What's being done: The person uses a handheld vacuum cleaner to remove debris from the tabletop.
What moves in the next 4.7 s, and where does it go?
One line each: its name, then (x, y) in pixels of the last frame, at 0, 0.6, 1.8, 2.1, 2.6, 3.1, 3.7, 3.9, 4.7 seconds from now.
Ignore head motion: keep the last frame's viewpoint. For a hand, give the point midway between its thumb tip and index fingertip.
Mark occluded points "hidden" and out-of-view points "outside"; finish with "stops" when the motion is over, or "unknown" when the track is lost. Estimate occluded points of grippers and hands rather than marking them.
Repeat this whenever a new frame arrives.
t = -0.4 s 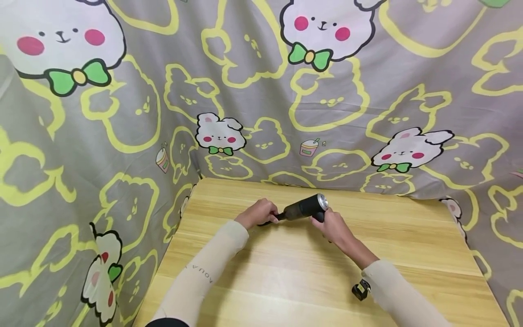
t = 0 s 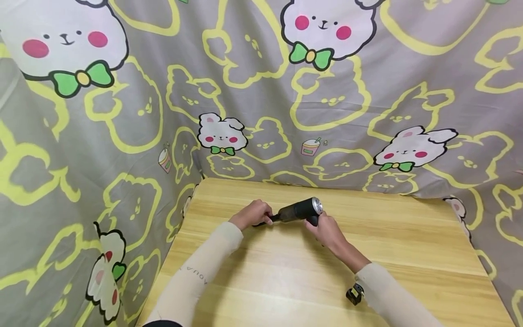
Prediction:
black handheld vacuum cleaner: (298, 211) (297, 220) (277, 212) (274, 210) (278, 208) (283, 213) (281, 218) (282, 216) (284, 226)
left hand: (272, 224) (270, 232) (252, 224) (249, 224) (253, 227) (256, 231) (254, 233) (254, 234) (253, 241)
right hand: (311, 223) (311, 234) (289, 224) (287, 220) (292, 215) (296, 220) (293, 226) (294, 224) (293, 237)

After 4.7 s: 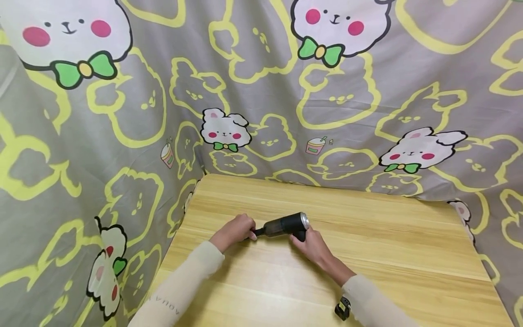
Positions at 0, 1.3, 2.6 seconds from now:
black handheld vacuum cleaner: (286, 225) (302, 227) (338, 225)
left hand: (255, 239) (267, 234) (307, 221)
right hand: (296, 236) (315, 248) (351, 248)

